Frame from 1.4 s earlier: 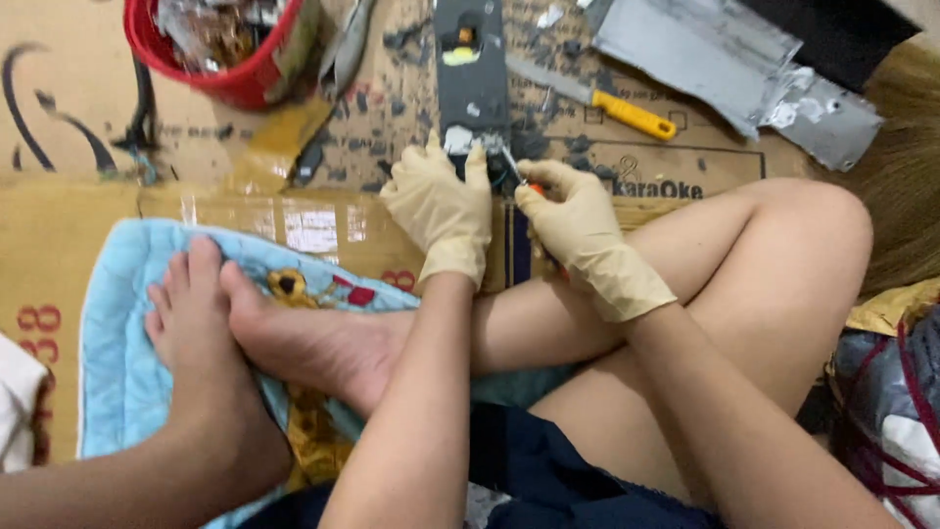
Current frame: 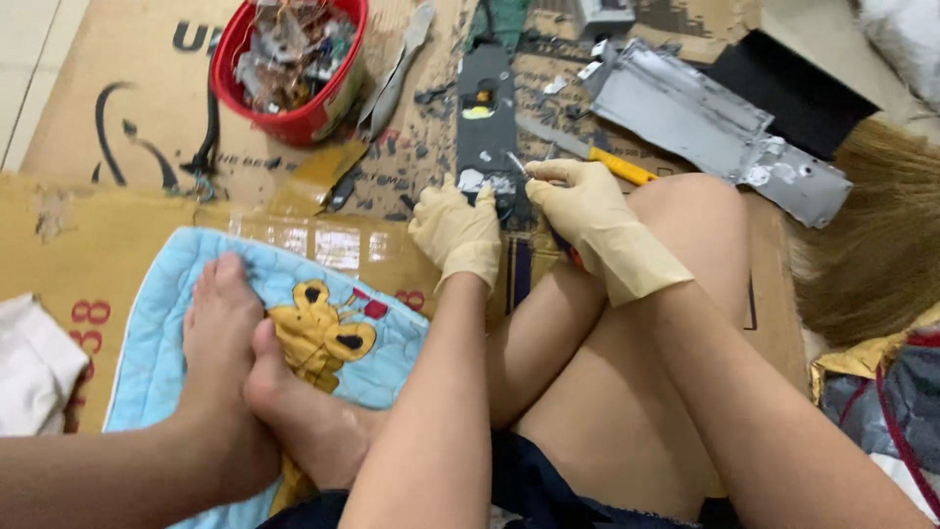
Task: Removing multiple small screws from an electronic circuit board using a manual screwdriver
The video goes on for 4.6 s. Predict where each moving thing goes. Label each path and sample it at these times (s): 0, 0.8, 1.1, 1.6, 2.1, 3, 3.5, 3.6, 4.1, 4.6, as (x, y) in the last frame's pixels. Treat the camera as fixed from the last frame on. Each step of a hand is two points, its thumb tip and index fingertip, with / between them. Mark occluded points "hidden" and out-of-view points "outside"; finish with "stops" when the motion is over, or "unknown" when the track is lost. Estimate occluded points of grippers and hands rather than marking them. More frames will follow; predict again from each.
orange-handled screwdriver: (543, 207) (549, 229) (548, 232) (539, 212) (525, 213) (533, 208) (535, 222) (535, 219) (542, 214) (540, 210)
right hand: (518, 193)/(520, 176) (537, 218)/(531, 208) (534, 220)/(534, 207) (524, 214)/(526, 200) (515, 208)/(518, 196) (525, 205)/(522, 189) (529, 195)/(531, 184) (528, 203)/(530, 192) (534, 212)/(532, 200) (529, 204)/(531, 193)

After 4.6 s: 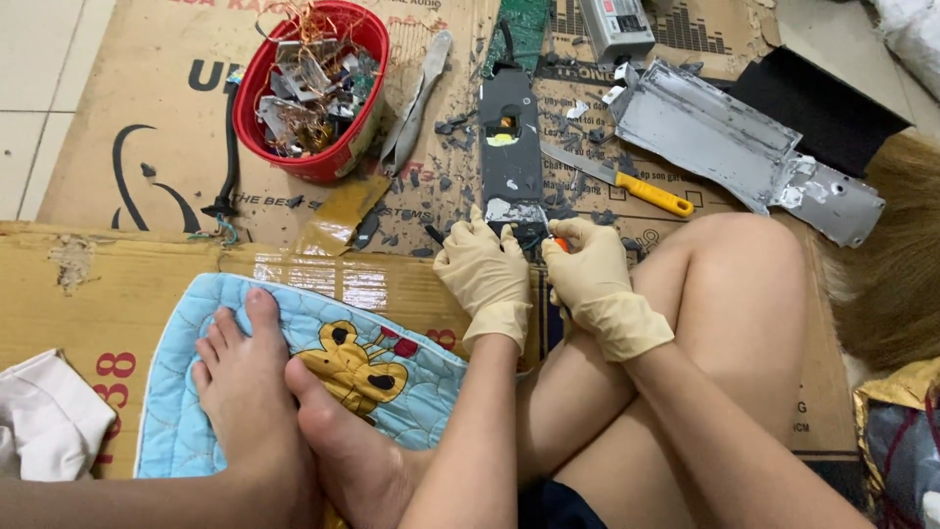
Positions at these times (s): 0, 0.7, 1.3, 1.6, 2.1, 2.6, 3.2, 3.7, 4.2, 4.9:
orange-handled screwdriver: (561, 244) (547, 239) (567, 235) (598, 222) (578, 199) (574, 198) hidden hidden (574, 212) (593, 212)
right hand: (551, 238)/(551, 226) (533, 231)/(540, 222) (556, 231)/(562, 225) (584, 212)/(588, 215) (518, 197)/(554, 211) (541, 193)/(546, 204) (523, 188)/(556, 176) (546, 195)/(547, 196) (564, 232)/(587, 220) (588, 215)/(589, 220)

